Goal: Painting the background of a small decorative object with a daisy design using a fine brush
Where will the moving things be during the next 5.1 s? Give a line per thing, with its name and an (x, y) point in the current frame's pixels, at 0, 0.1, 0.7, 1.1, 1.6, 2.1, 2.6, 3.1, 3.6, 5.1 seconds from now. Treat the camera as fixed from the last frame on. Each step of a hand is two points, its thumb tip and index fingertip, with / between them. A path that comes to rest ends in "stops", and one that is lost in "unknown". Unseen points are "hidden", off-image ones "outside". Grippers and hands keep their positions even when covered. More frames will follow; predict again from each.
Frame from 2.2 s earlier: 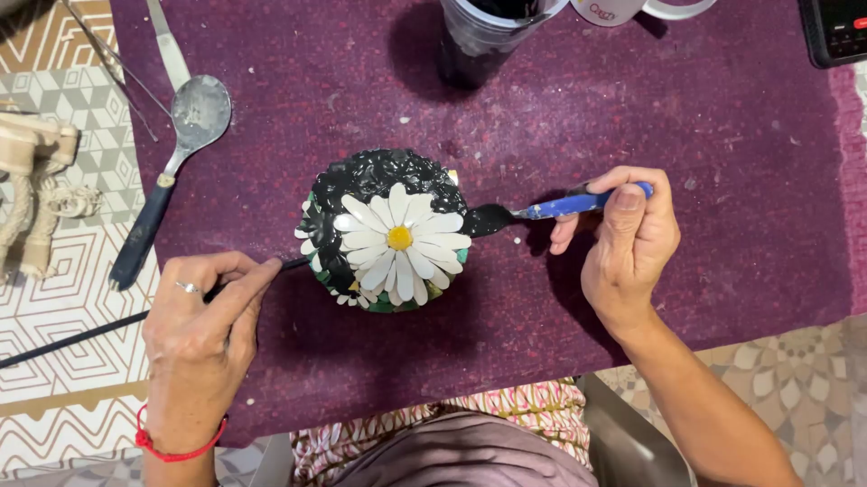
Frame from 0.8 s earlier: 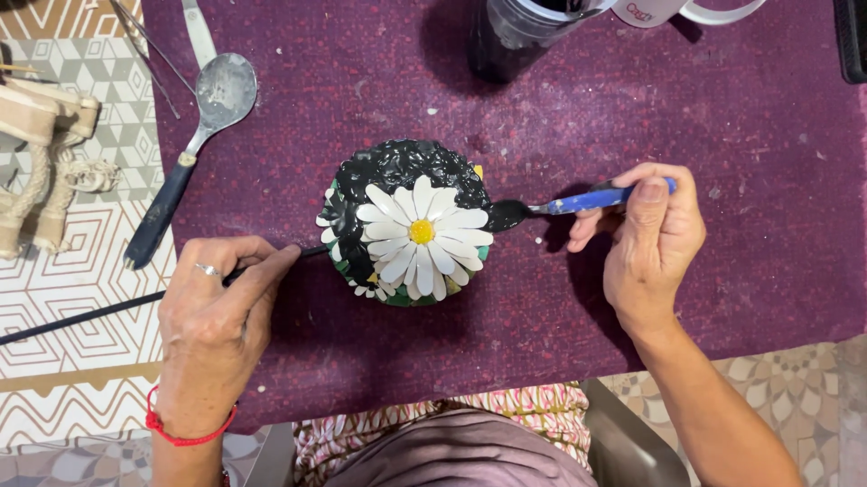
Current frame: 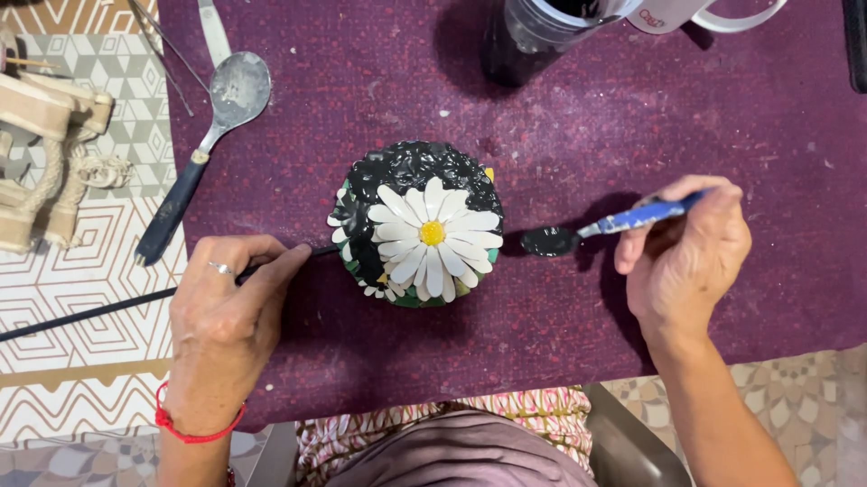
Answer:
blue-handled palette knife: (616, 222) (624, 237) (599, 261) (592, 258) (589, 259) (592, 255) stops
right hand: (727, 190)/(667, 198) (736, 218)/(676, 218) (678, 274)/(645, 253) (673, 263)/(639, 248) (667, 251)/(634, 245) (674, 253)/(637, 242) (675, 253)/(637, 244) (673, 248)/(638, 241) (672, 246)/(636, 240) (675, 239)/(637, 234)

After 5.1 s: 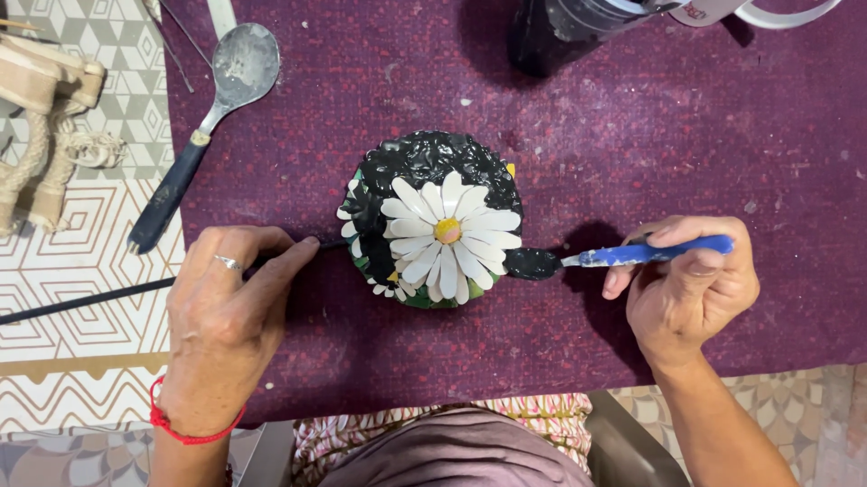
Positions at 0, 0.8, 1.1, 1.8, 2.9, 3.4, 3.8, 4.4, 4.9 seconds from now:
blue-handled palette knife: (616, 256) (618, 263) (621, 260) (616, 255) (565, 335) (550, 336) stops
left hand: (279, 250)/(310, 238) (279, 250)/(310, 237) (281, 253)/(312, 238) (279, 253)/(311, 237) (263, 260)/(309, 243) (264, 256)/(307, 243) (272, 253)/(305, 241) stops
right hand: (712, 252)/(665, 242) (723, 260)/(667, 246) (726, 258)/(671, 244) (709, 253)/(665, 242) (608, 391)/(605, 371) (584, 395)/(581, 374) stops

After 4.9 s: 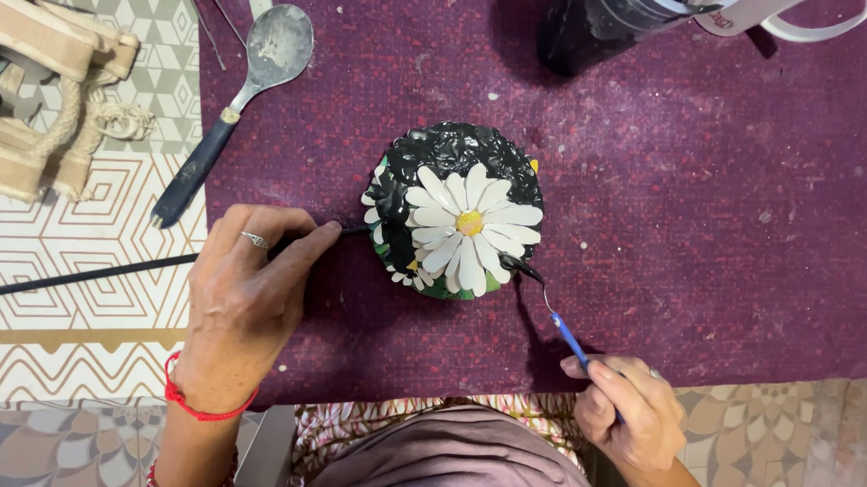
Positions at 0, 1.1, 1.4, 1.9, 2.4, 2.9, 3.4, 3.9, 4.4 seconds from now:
blue-handled palette knife: (565, 331) (571, 336) (589, 332) (599, 323) (582, 340) (560, 331) (558, 334) (566, 341) (564, 332)
right hand: (600, 392)/(597, 369) (621, 392)/(613, 374) (645, 383)/(635, 365) (663, 356)/(648, 346) (629, 398)/(626, 378) (596, 390)/(593, 367) (586, 380)/(588, 371) (600, 386)/(598, 378) (594, 380)/(592, 368)

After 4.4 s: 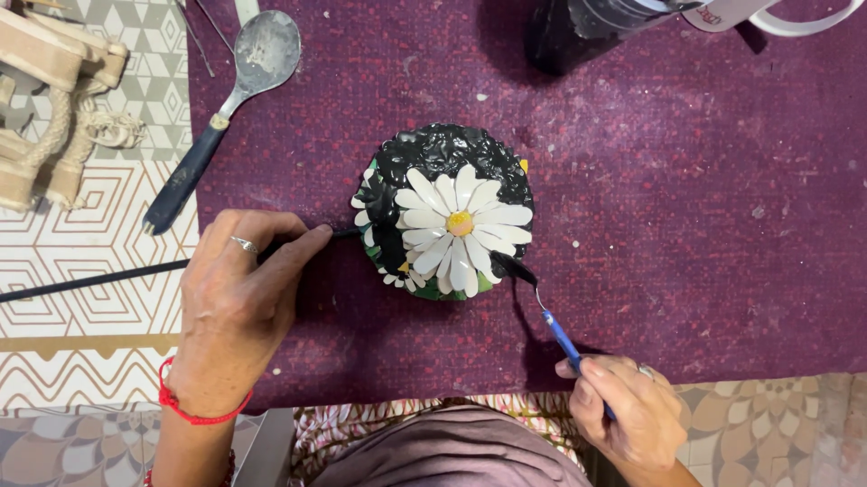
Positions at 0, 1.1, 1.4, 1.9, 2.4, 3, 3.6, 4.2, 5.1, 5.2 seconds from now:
blue-handled palette knife: (558, 331) (557, 340) (557, 342) (545, 350) (557, 348) (587, 330) (607, 304) (606, 300) (592, 327) (588, 322)
right hand: (588, 379)/(586, 367) (585, 385)/(584, 377) (588, 386)/(586, 379) (573, 400)/(576, 390) (587, 394)/(588, 384) (642, 363)/(632, 349) (672, 322)/(656, 319) (673, 319)/(657, 318) (635, 392)/(628, 371) (627, 385)/(618, 364)

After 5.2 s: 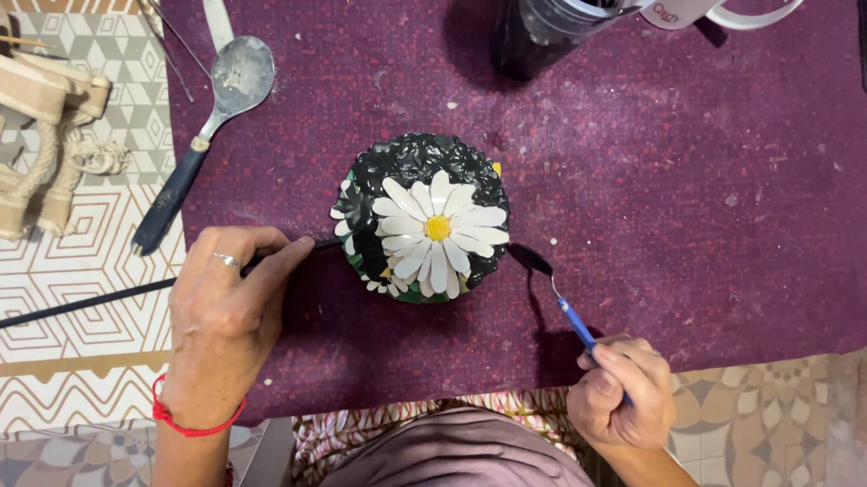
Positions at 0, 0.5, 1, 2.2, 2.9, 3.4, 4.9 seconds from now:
blue-handled palette knife: (572, 317) (562, 328) (565, 329) (547, 334) (571, 330) (564, 334) (552, 337)
right hand: (612, 376)/(603, 356) (602, 390)/(596, 365) (612, 387)/(602, 365) (584, 396)/(581, 372) (627, 383)/(617, 360) (621, 383)/(606, 363) (602, 386)/(592, 363)

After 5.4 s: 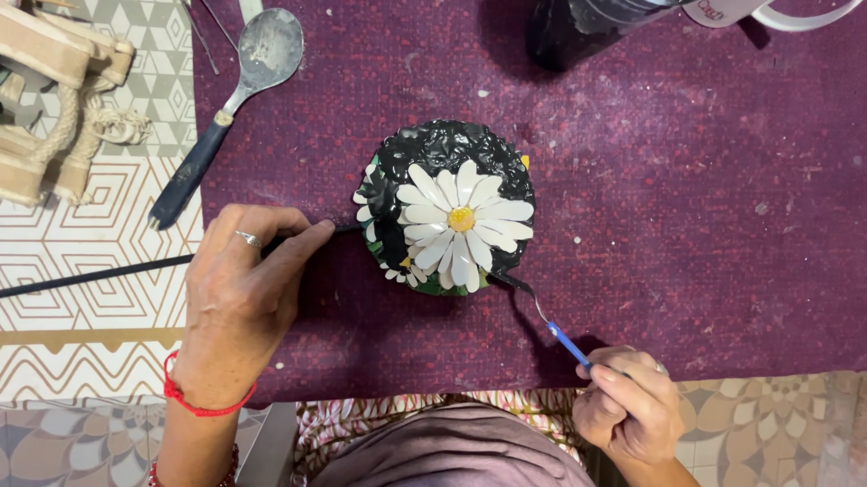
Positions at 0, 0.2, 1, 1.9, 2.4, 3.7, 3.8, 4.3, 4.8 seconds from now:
blue-handled palette knife: (564, 340) (553, 339) (631, 291) outside outside outside (781, 74) (605, 293) (567, 297)
round daisy mosaic on a black rod: (446, 207) (446, 208) (447, 208) (448, 188) stops
left hand: (298, 235)/(328, 222) (295, 235)/(328, 223) (274, 235)/(327, 222) (315, 270)/(348, 244) (323, 266)/(347, 249) (325, 266)/(349, 249) (325, 265)/(348, 249) (318, 263)/(345, 246) (313, 263)/(346, 243)
right hand: (613, 398)/(603, 374) (595, 401)/(590, 373) (706, 315)/(687, 300) outside outside outside outside (652, 330)/(639, 310) (596, 340)/(596, 326)

